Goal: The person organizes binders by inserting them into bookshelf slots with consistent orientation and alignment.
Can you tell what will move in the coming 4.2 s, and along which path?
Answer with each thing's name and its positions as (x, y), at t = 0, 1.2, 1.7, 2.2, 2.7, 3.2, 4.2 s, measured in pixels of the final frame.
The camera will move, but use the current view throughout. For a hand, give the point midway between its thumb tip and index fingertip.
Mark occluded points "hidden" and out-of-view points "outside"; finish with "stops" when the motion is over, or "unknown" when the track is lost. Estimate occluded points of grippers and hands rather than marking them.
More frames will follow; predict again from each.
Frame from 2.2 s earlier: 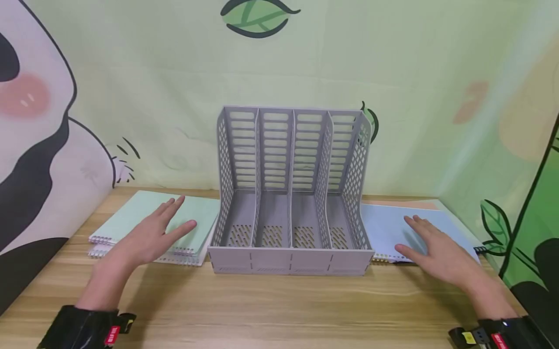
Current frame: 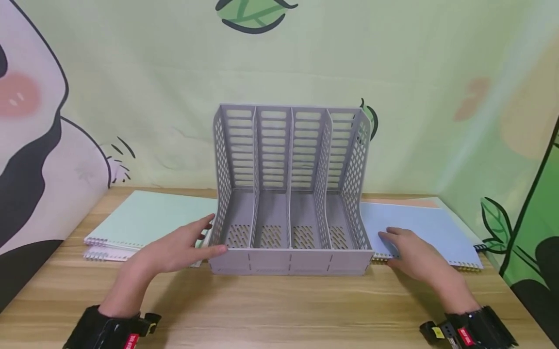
blue spiral notebook: (418, 230) (416, 229) (416, 227) (416, 225) (413, 217) (408, 207) (398, 186)
right hand: (372, 243) (381, 243) (382, 240) (383, 236) (387, 220) (389, 212) (393, 198)

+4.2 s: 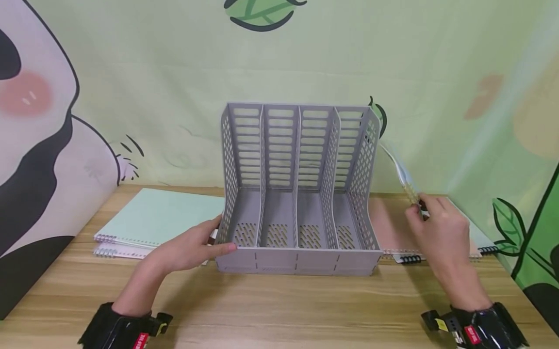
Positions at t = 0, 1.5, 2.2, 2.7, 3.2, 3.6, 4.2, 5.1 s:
blue spiral notebook: (407, 185) (429, 185) (439, 185) (445, 185) (445, 185) (447, 185) (440, 185) (447, 184)
right hand: (402, 198) (427, 186) (441, 191) (450, 192) (453, 193) (453, 195) (452, 193) (457, 189)

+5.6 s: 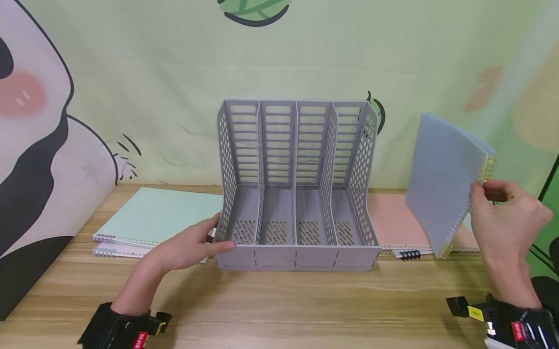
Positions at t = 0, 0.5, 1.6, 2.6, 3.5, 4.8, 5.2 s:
blue spiral notebook: (446, 180) (446, 180) (443, 172) (444, 167) (425, 169) hidden (362, 162)
right hand: (462, 183) (468, 181) (472, 181) (480, 186) (465, 192) unknown

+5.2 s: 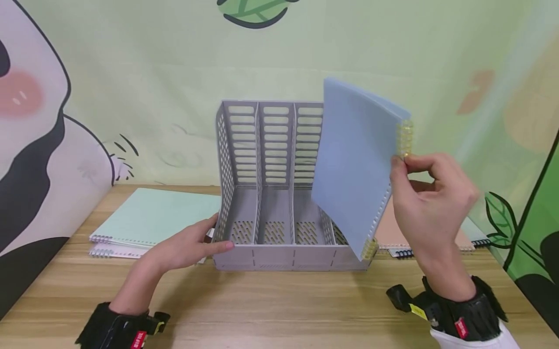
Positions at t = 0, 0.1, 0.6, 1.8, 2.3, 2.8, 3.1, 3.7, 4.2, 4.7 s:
blue spiral notebook: (360, 163) (357, 163) (346, 162) (332, 166) (323, 167) (319, 168) (317, 168) (315, 170) (312, 172) (309, 173)
right hand: (385, 162) (382, 161) (367, 149) (346, 142) (337, 143) (328, 150) (325, 153) (320, 153) (313, 162) (310, 173)

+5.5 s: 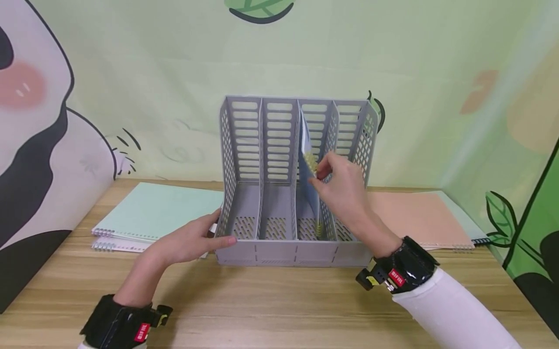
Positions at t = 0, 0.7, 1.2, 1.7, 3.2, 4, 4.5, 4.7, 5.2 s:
right hand: (308, 176) (306, 179) (300, 181) (300, 184) (344, 196) (371, 202) (367, 223) (368, 229) (374, 233)

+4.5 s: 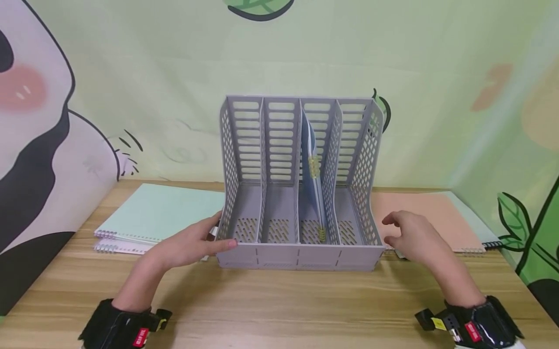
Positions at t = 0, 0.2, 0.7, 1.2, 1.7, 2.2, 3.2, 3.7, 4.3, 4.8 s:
right hand: (372, 225) (373, 232) (380, 235) (379, 237) (379, 237) (379, 239) (375, 249) (378, 246) (371, 239) (366, 240)

